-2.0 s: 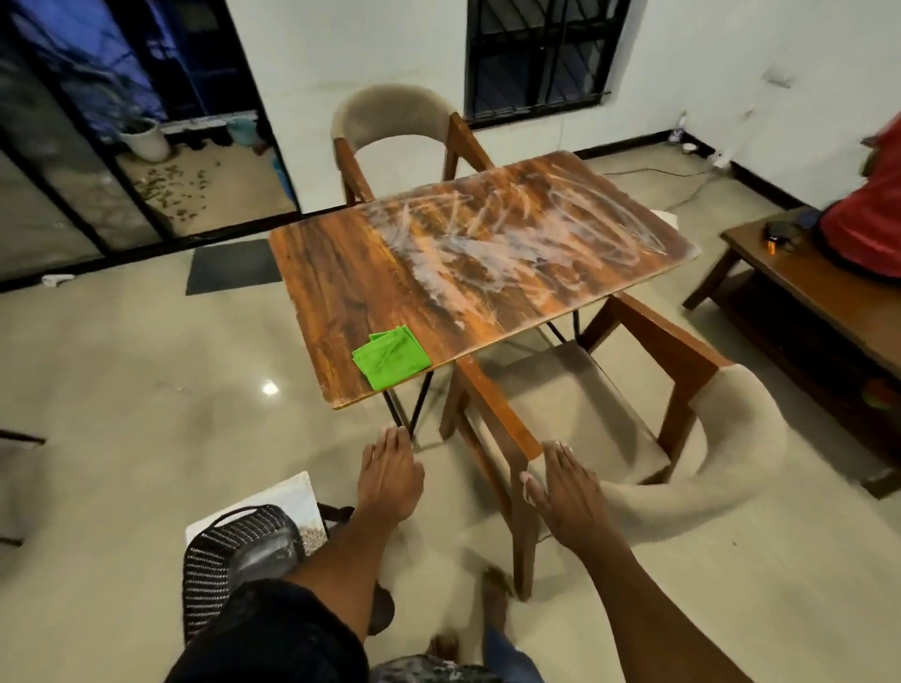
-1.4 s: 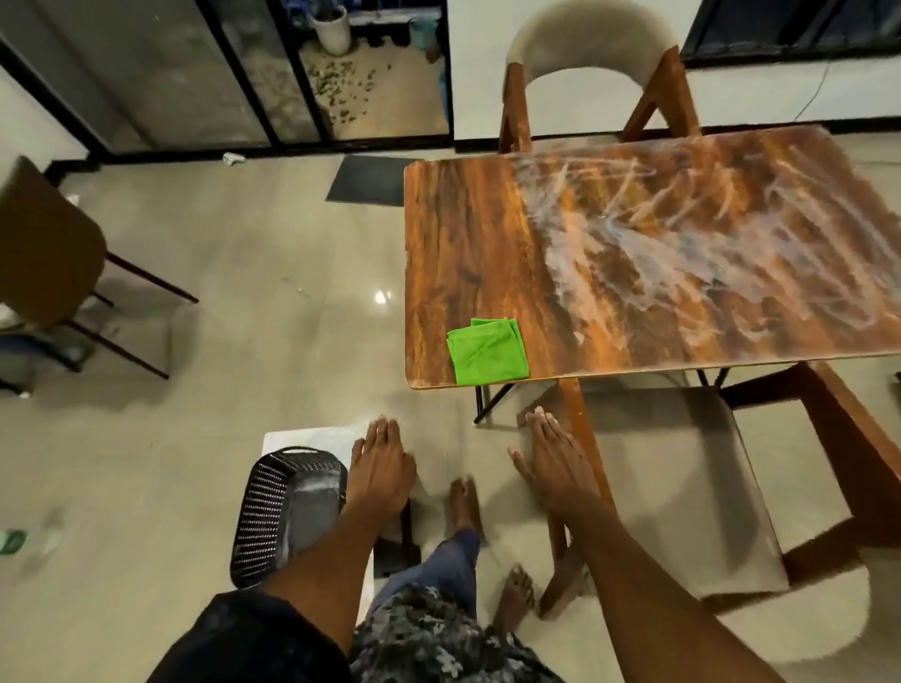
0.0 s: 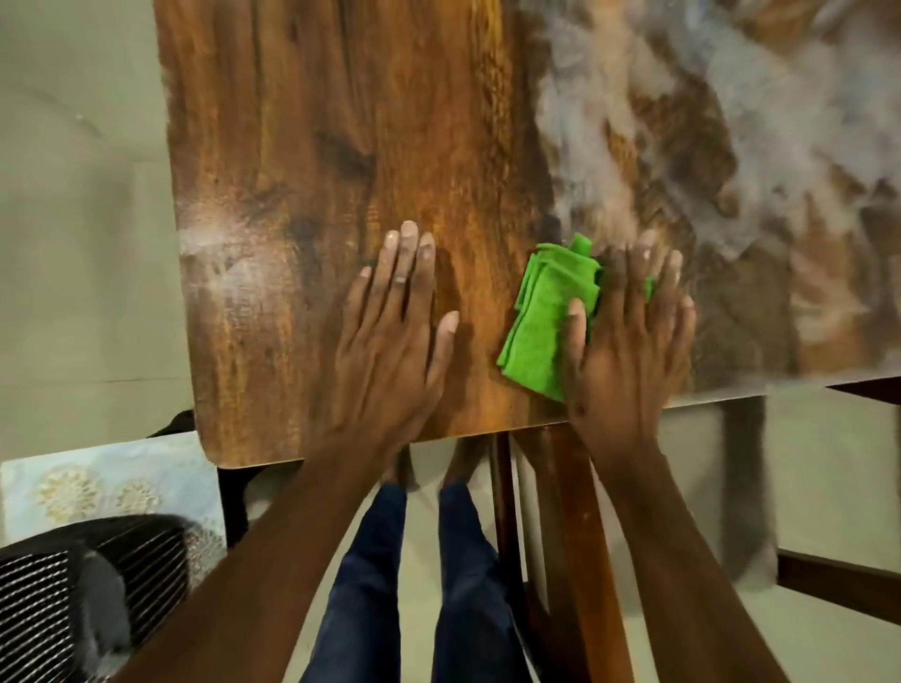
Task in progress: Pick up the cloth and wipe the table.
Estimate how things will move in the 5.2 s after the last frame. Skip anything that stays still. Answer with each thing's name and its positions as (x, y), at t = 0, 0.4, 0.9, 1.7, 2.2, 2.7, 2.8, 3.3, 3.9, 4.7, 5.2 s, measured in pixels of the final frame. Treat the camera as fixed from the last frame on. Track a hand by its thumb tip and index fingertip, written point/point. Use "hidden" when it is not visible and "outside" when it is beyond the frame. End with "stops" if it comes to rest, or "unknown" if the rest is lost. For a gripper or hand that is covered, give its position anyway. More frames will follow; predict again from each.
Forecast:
green cloth: (574, 324) (575, 295) (589, 219) (596, 120) (653, 298) (684, 246) (697, 315) (743, 150) (779, 296) (828, 296) (860, 200)
left hand: (444, 311)/(417, 240) (491, 275)/(470, 209) (490, 277)/(474, 210) (488, 278)/(475, 208) (487, 278)/(472, 209) (492, 271)/(476, 205) (496, 274)/(479, 209) (502, 273)/(485, 206) (738, 290)/(723, 217) (726, 263)/(720, 195) (727, 264)/(722, 197)
right hand: (586, 303)/(632, 255) (542, 306)/(595, 242) (564, 240)/(583, 171) (563, 124)/(579, 63) (618, 293)/(645, 229) (660, 255)/(671, 194) (675, 323)/(687, 262) (714, 147)/(722, 92) (754, 288)/(782, 230) (811, 294)/(825, 233) (846, 206)/(854, 151)

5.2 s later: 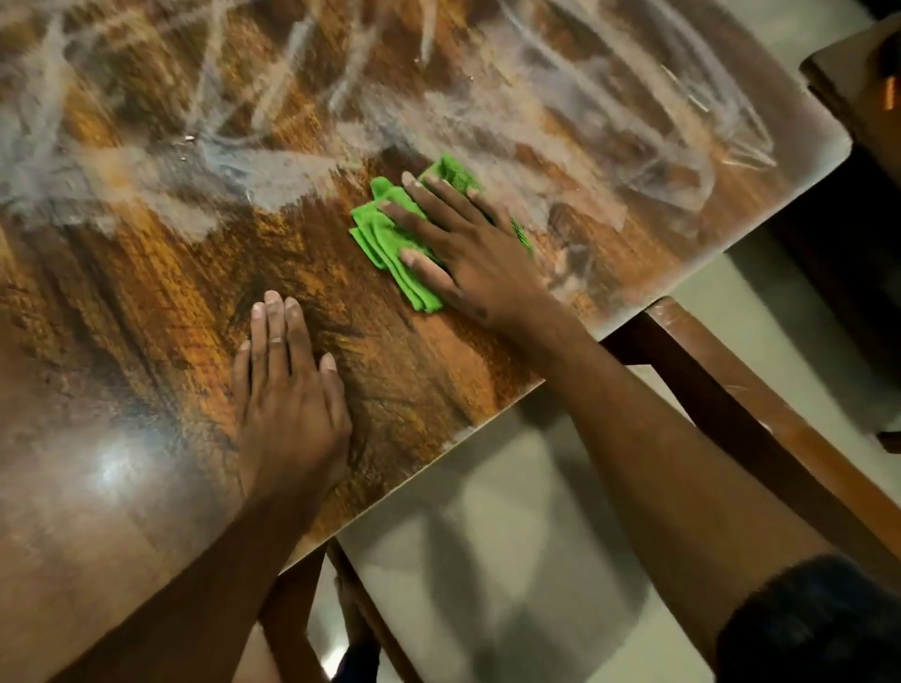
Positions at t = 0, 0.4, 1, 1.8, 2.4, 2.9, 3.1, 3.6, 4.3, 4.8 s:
green cloth: (439, 232) (519, 309) stops
left hand: (320, 361)/(283, 304) (325, 361)/(288, 307) (359, 337)/(322, 247) unknown
right hand: (408, 252)/(394, 203) (492, 323)/(476, 267) (704, 320)/(727, 229) unknown

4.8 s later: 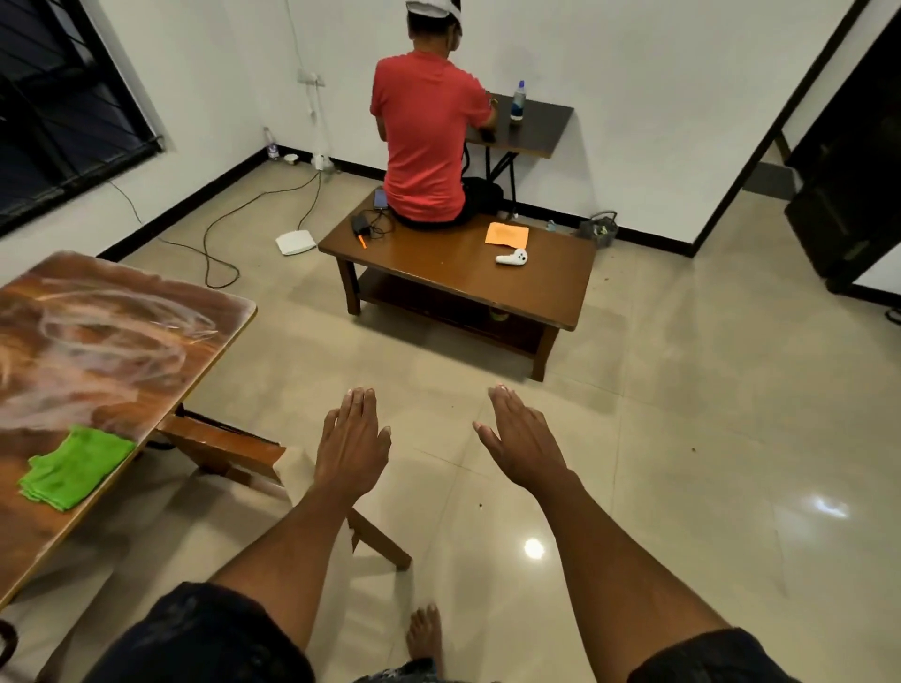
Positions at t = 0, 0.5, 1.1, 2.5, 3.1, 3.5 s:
left hand: (384, 423)/(365, 387) (322, 371)/(298, 347) (306, 315)/(276, 303) (135, 343)/(91, 357) (55, 411)/(3, 431) (21, 484)/outside
right hand: (480, 420)/(493, 389) (410, 341)/(418, 312) (386, 274)/(385, 252) (175, 265)/(169, 271) (86, 336)/(76, 345) (46, 476)/(25, 465)

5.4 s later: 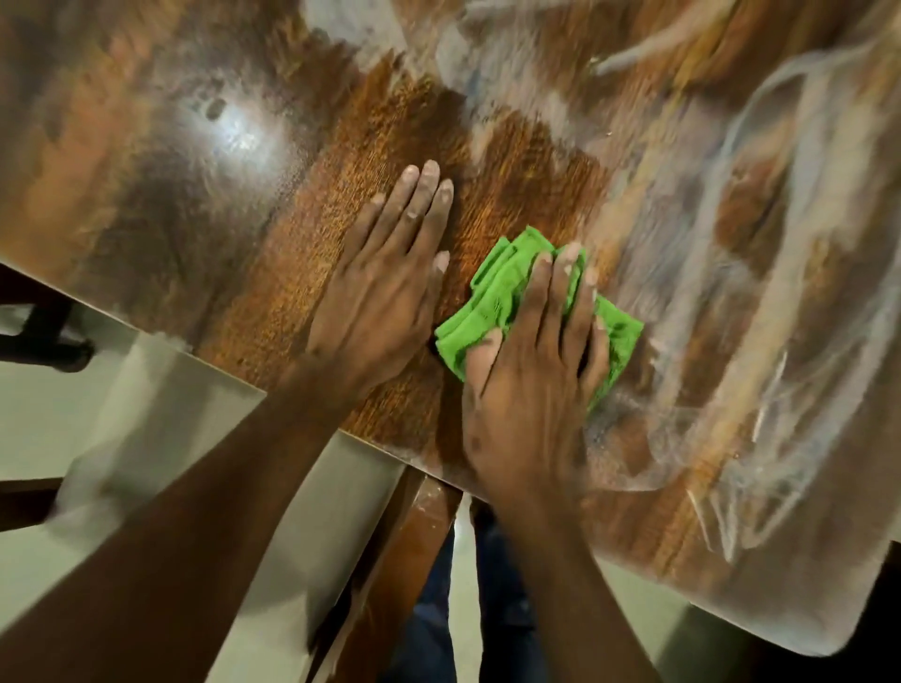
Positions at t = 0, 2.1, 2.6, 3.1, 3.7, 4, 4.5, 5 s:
green cloth: (538, 321) hidden (761, 426) (780, 435) (900, 271) (848, 431) (863, 410) (716, 500)

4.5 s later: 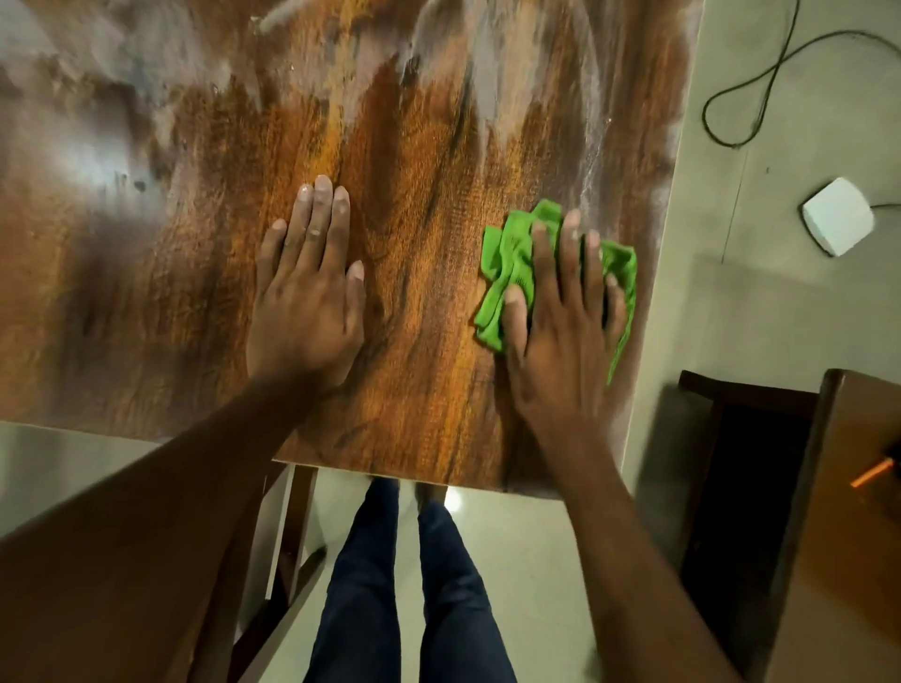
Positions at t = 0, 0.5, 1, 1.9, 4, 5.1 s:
green cloth: (556, 287) (447, 401) (424, 384) (537, 439) (575, 446) (575, 446)
left hand: (351, 261)/(331, 189) (349, 263)/(328, 190) (203, 275)/(162, 221) (398, 357)/(379, 284) (564, 174)/(421, 8) (519, 285)/(362, 244)
right hand: (522, 290)/(556, 231) (416, 406)/(432, 344) (388, 395)/(423, 334) (517, 459)/(537, 403) outside outside

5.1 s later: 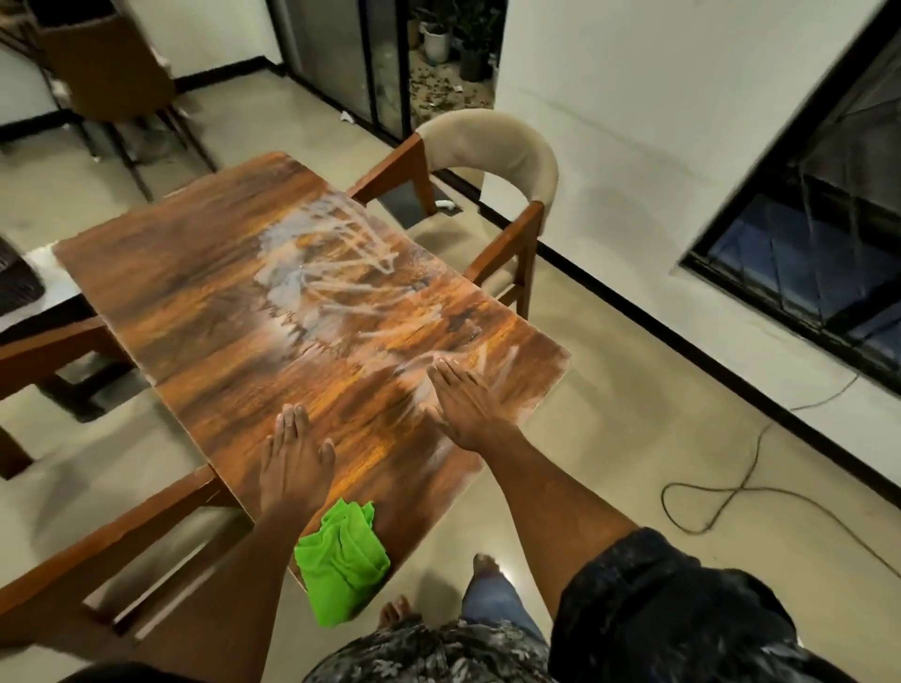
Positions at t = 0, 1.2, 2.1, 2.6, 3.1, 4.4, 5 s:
green cloth: (341, 560) (338, 548) (397, 477) (425, 430) (395, 382) (472, 419) (425, 357)
left hand: (325, 442)/(296, 408) (294, 598)/(261, 582) (343, 502)/(318, 485) (353, 495)/(321, 482) (355, 494)/(321, 480) (401, 420)/(377, 405) (406, 417)/(377, 404)
right hand: (423, 400)/(433, 363) (306, 584)/(289, 546) (373, 513)/(360, 478) (409, 454)/(399, 421) (378, 401)/(369, 375) (465, 437)/(447, 409) (418, 370)/(403, 347)

